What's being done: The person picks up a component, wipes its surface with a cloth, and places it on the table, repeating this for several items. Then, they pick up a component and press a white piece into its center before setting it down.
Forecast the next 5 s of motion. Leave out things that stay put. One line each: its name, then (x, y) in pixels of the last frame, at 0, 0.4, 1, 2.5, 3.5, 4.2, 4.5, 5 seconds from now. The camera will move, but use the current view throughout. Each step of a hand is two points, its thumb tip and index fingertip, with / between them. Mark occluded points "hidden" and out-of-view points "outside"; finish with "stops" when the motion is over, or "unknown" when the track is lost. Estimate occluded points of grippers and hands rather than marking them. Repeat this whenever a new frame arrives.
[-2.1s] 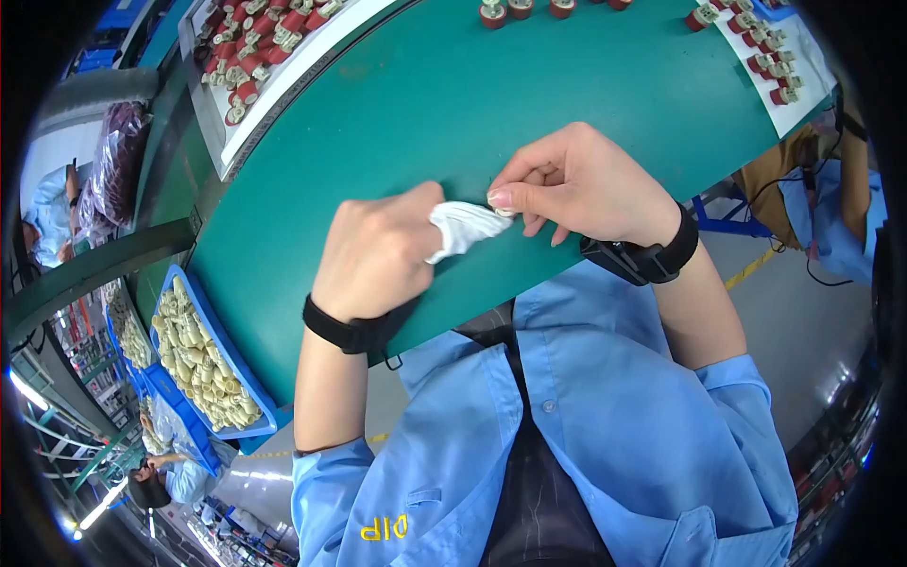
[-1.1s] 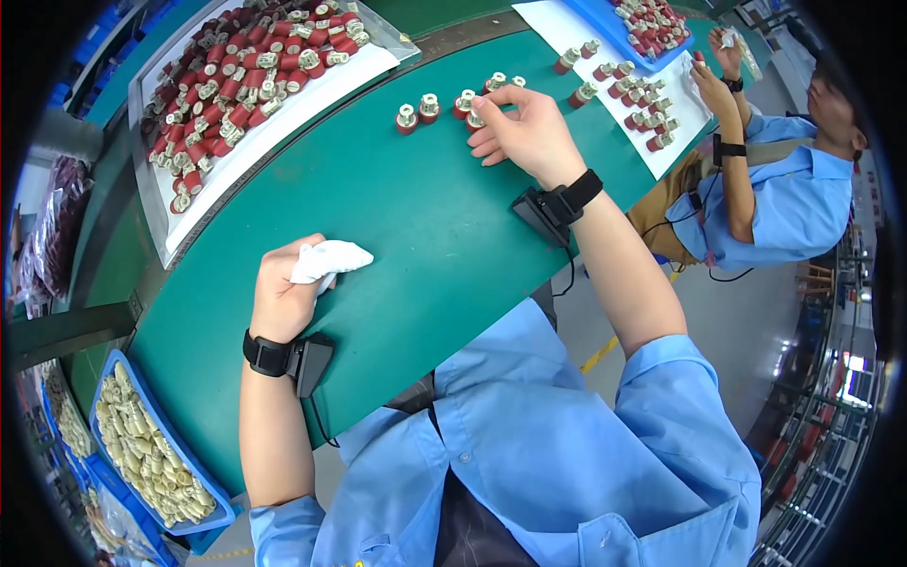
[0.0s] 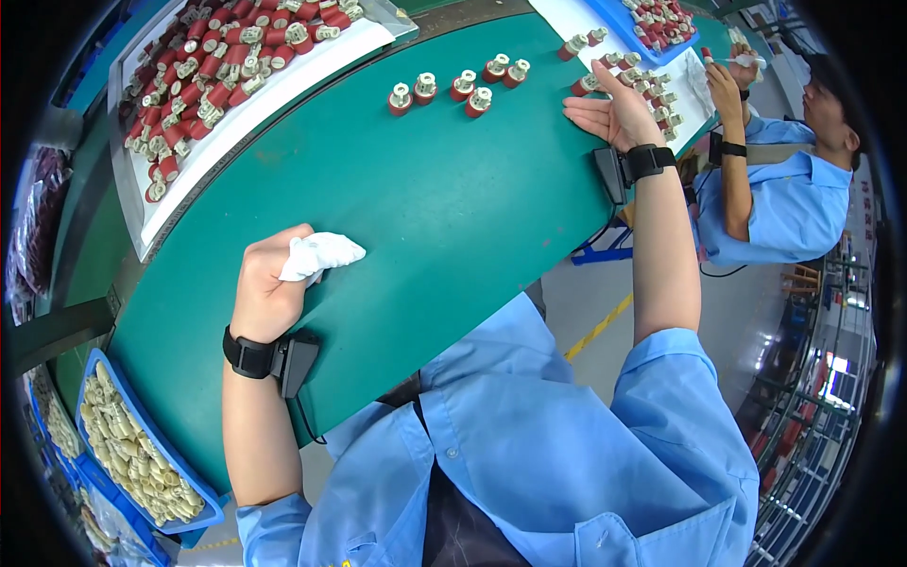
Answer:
white wiping cloth: (320, 255) (325, 251) (327, 244) (337, 274) (385, 315) (333, 293) (355, 293) (353, 295)
red cylindrical component with metal top: (585, 85) (592, 81) (413, 272) (407, 280) stops
left hand: (304, 264)/(334, 258) (307, 262)/(336, 256) (307, 257)/(321, 259) (314, 305)/(322, 297) (346, 332)/(342, 331) (310, 312)/(311, 302) (319, 321)/(319, 314) (326, 318)/(323, 311)
right hand: (596, 61)/(589, 74) (590, 63)/(582, 75) (426, 230)/(420, 243) (400, 265)/(410, 277) (395, 277)/(401, 278) (398, 272)/(397, 276) (414, 308)/(389, 288) (398, 268)/(390, 257)

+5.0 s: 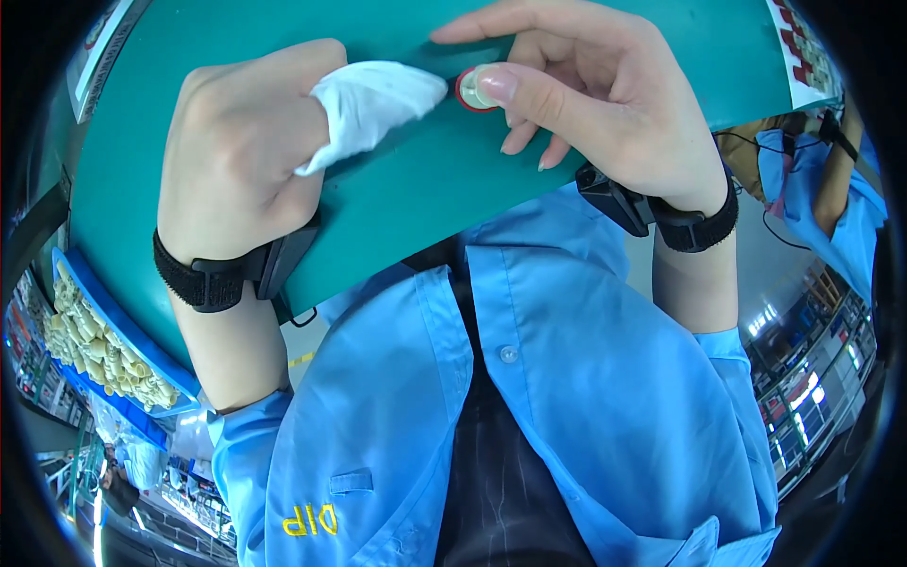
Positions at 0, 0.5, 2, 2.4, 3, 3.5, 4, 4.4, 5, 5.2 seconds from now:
white wiping cloth: (371, 108) (446, 153) (331, 57) (342, 56) (336, 60) (339, 59) (343, 59) (334, 68) (490, 67) (415, 30)
red cylindrical component with metal top: hidden hidden hidden outside outside outside outside (548, 33) (531, 34) (525, 34)
left hand: (319, 144)/(313, 132) (345, 176)/(370, 165) (330, 78)/(343, 67) (337, 76)/(356, 63) (332, 82)/(348, 67) (333, 85)/(347, 74) (340, 80)/(349, 76) (333, 87)/(366, 68) (426, 101)/(426, 97) (382, 68)/(400, 55)
right hand: (470, 65)/(451, 51) (475, 70)/(458, 69) unknown

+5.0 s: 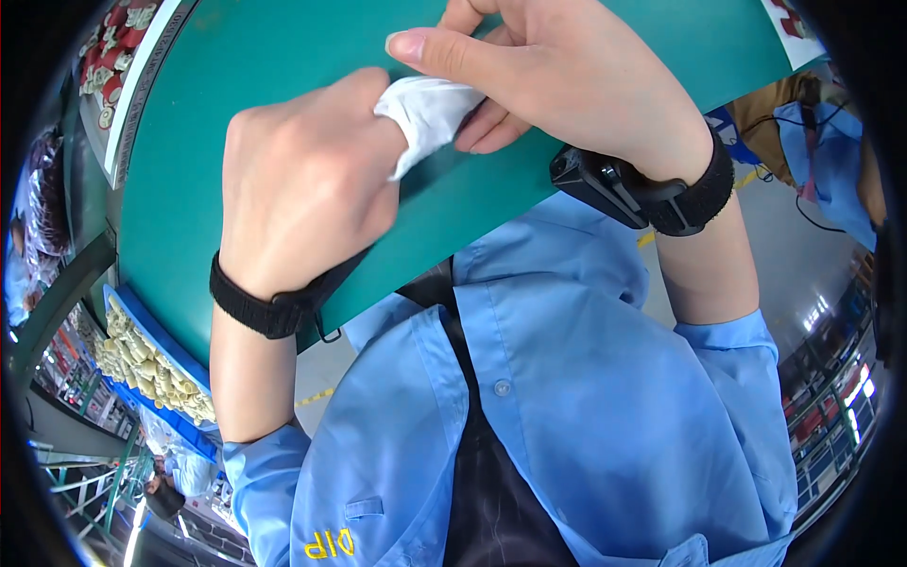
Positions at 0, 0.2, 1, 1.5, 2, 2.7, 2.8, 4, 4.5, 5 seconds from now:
white wiping cloth: (425, 113) (347, 100) (388, 100) (409, 138) (309, 74) (308, 77) (307, 76) (318, 86) (311, 94) (306, 91)
red cylindrical component with metal top: (450, 72) (442, 75) (448, 76) (451, 77) (437, 75) outside stops
left hand: (375, 159)/(369, 157) (329, 140)/(337, 127) (345, 131)/(360, 120) (370, 147)/(388, 140) (299, 106)/(329, 79) (308, 89)/(321, 74) (307, 90)/(321, 74) (312, 96)/(327, 86) (309, 97)/(327, 85) (304, 101)/(322, 86)

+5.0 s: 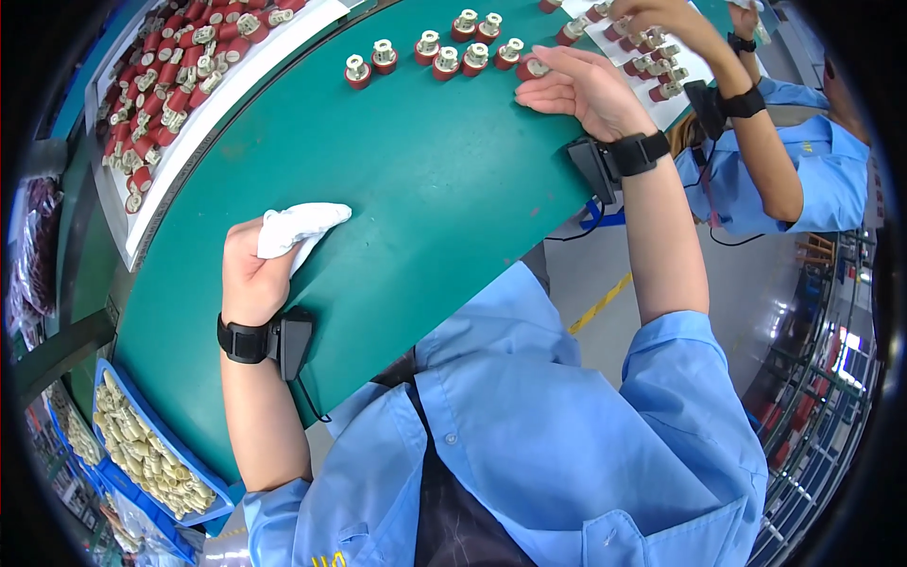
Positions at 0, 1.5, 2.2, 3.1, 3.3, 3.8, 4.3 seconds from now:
white wiping cloth: (300, 227) (369, 280) (397, 244) (360, 211) (416, 241) (378, 227) (367, 236)
red cylindrical component with metal top: (533, 67) (435, 208) (437, 215) (432, 210) (438, 210) (433, 211) (422, 218)
left hand: (299, 234)/(312, 224) (353, 289)/(364, 283) (361, 258)/(369, 254) (344, 256)/(350, 255) (365, 264)/(368, 264) (342, 257)/(345, 259) (351, 257)/(349, 263)
right hand: (537, 48)/(525, 59) (415, 192)/(423, 213) (417, 200)/(431, 221) (416, 195)/(433, 219) (418, 197)/(431, 218) (416, 197)/(424, 214) (417, 214)/(431, 220)

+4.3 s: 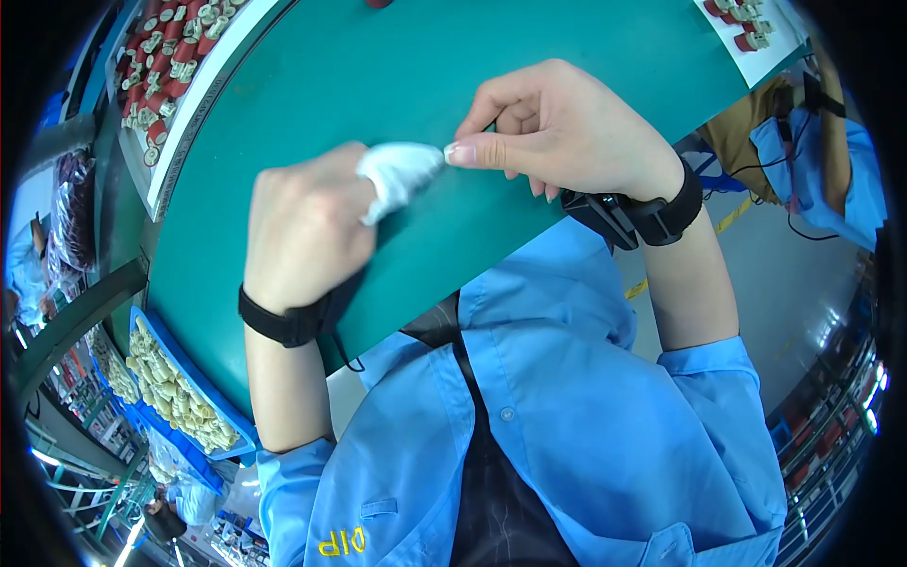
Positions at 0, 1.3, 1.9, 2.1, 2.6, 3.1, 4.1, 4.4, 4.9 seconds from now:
white wiping cloth: (397, 173) (400, 190) (377, 203) (414, 209) (319, 158) (357, 157) (368, 156) (379, 153) (390, 144)
red cylindrical component with metal top: (461, 153) (479, 191) (481, 188) (472, 185) (514, 97) outside stops
left hand: (377, 197)/(374, 205) (381, 236)/(381, 238) (360, 228)/(374, 219) (373, 224)/(397, 212) (328, 162)/(344, 152) (354, 160)/(364, 168) (359, 164)/(393, 152) (373, 155)/(404, 149) (384, 144)/(417, 140)
right hand: (455, 148)/(477, 157) (462, 173)/(528, 173) (463, 172)/(537, 163) (466, 181)/(509, 165) (516, 83)/(506, 93) outside outside outside outside

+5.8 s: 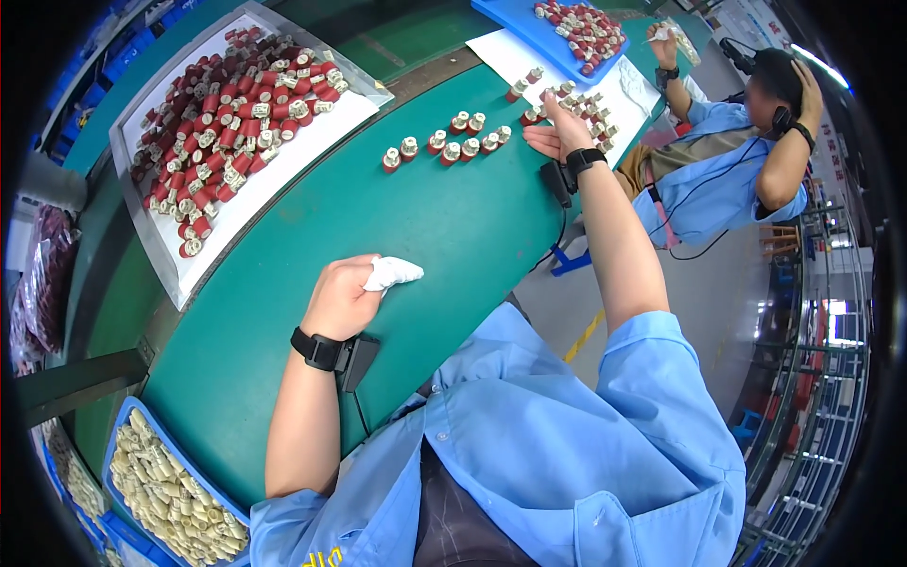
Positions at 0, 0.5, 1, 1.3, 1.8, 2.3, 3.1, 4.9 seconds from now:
white wiping cloth: (391, 272) (392, 275) (395, 273) (370, 268) (362, 281) (421, 336) (402, 299) hidden
red cylindrical component with metal top: (531, 116) (531, 116) (539, 118) (476, 249) (451, 273) (453, 273) (446, 276) (441, 273)
red cylindrical component with metal top: hidden hidden hidden hidden (457, 261) (471, 246) (469, 249) (469, 258)
left hand: (378, 280)/(405, 272) (376, 283)/(404, 277) (380, 279)/(406, 272) (362, 275)/(379, 269) (360, 279)/(370, 280) (408, 342)/(417, 337) (384, 297)/(394, 295) unknown
right hand: (545, 91)/(542, 110) (547, 99)/(551, 113) (523, 124)/(539, 108) (471, 260)/(473, 238) (442, 288)/(440, 260) (447, 288)/(461, 264) (446, 268)/(452, 267) (463, 267)/(461, 228)

